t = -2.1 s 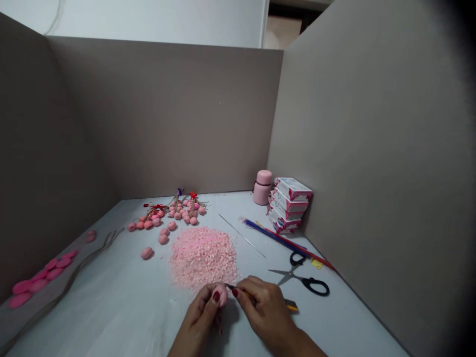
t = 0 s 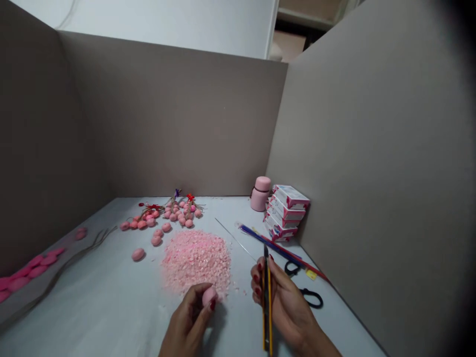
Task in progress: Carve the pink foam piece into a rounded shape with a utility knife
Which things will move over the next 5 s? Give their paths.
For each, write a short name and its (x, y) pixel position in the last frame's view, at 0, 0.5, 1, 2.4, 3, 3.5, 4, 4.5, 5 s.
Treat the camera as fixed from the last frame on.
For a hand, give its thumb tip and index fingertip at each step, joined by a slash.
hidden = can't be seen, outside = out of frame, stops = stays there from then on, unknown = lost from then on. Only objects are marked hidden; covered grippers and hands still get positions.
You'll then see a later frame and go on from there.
pink foam ball: (209, 297) (215, 301) (215, 305) (212, 302) (209, 295) (206, 290) (210, 286) (208, 291) (232, 328)
yellow and black utility knife: (258, 304) (258, 302) (256, 303) (257, 303) (247, 304) (259, 268) (252, 292) (249, 299) (256, 293)

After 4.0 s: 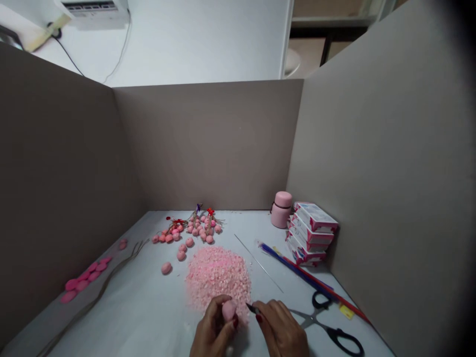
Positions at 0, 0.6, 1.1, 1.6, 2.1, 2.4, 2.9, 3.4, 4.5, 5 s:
pink foam ball: (229, 310) (228, 315) outside (207, 311) (228, 337) (228, 333) (230, 333) hidden (231, 332) (232, 333)
yellow and black utility knife: (272, 323) (270, 331) (277, 326) (274, 326) (271, 343) (269, 349) (269, 353) (271, 352) (272, 348) (272, 349)
left hand: (235, 316)/(232, 302) (231, 317)/(233, 304) (254, 345)/outside (215, 315)/(218, 322) (221, 332)/(229, 318) (224, 327)/(228, 317) (226, 331)/(230, 323) unknown
right hand: (259, 314)/(251, 308) (252, 320)/(245, 321) (258, 311)/(251, 316) (258, 314)/(249, 314) (252, 330)/(243, 333) (248, 339)/(243, 345) (248, 345)/(245, 351) (250, 340)/(246, 348) stops

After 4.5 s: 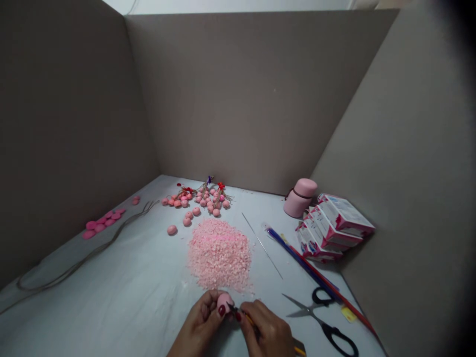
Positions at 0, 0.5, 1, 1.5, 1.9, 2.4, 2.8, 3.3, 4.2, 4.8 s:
pink foam ball: (225, 302) (225, 304) (225, 305) (226, 308) (226, 304) (225, 302) (231, 313) (226, 300) (226, 301) (228, 307)
left hand: (225, 304)/(230, 307) (227, 304)/(230, 302) (228, 309)/(230, 301) (230, 310)/(230, 308) (228, 308)/(230, 303) (226, 305)/(229, 304) (230, 309)/(233, 311) (224, 304)/(225, 289) (224, 304)/(227, 293) (226, 306)/(231, 300)
right hand: (241, 314)/(236, 319) (242, 314)/(237, 320) (246, 306)/(241, 314) (239, 315)/(236, 321) (242, 313)/(237, 320) (245, 310)/(240, 317) (246, 306)/(241, 314) (241, 319)/(235, 322) (240, 320)/(234, 325) (248, 306)/(243, 313)

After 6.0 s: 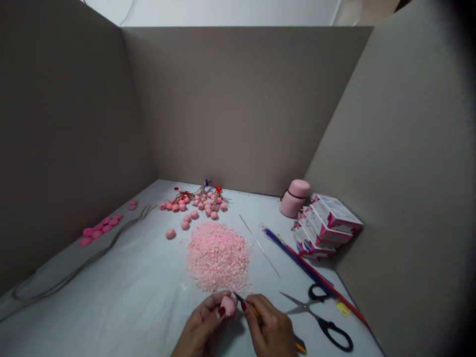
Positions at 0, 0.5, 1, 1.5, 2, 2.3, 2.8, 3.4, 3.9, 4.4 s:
yellow and black utility knife: (266, 320) (260, 327) (272, 316) (262, 325) (261, 327) (263, 325) (267, 321) (266, 320) (260, 329) (265, 318)
left hand: (223, 308)/(229, 295) (229, 311)/(228, 297) (229, 310)/(230, 303) (227, 310)/(231, 301) (226, 309)/(230, 297) (228, 307)/(231, 299) (224, 305)/(231, 296) (225, 306)/(233, 308) (220, 302)/(225, 294) (222, 303)/(228, 295)
right hand: (249, 303)/(243, 309) (240, 315)/(237, 322) (250, 300)/(245, 308) (241, 313)/(238, 321) (241, 316)/(235, 321) (241, 313)/(237, 320) (249, 303)/(244, 309) (246, 305)/(241, 313) (238, 318)/(236, 324) (248, 303)/(243, 310)

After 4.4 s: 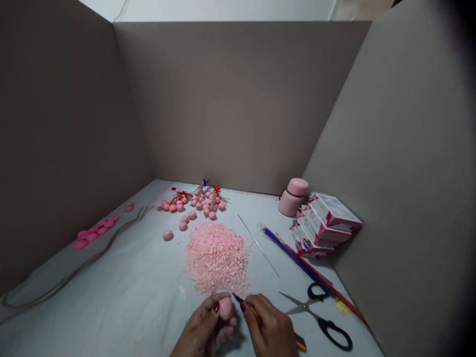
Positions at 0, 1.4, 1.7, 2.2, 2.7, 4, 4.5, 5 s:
yellow and black utility knife: (265, 320) (261, 328) (261, 327) (263, 328) (260, 333) (265, 320) (258, 320) (258, 328)
left hand: (221, 307)/(227, 298) (224, 305)/(227, 294) (224, 306)/(228, 297) (223, 305)/(226, 298) (223, 304)/(225, 295) (229, 313)/(228, 303) (226, 316)/(227, 306) (220, 312)/(224, 299)
right hand: (248, 305)/(243, 312) (240, 317)/(236, 323) (239, 317)/(235, 322) (243, 310)/(238, 317) (237, 318)/(233, 325) (244, 305)/(240, 317) (244, 307)/(240, 311) (239, 317)/(234, 322)

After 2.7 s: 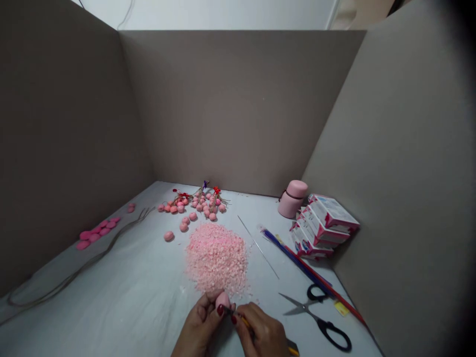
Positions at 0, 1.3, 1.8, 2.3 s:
yellow and black utility knife: (259, 332) (264, 320) (257, 320) (258, 328)
left hand: (222, 303)/(224, 295) (229, 312)/(227, 303) (226, 315)/(227, 306) (220, 311)/(224, 299)
right hand: (237, 318)/(233, 324) (244, 305)/(240, 317) (243, 306)/(239, 311) (238, 316)/(233, 322)

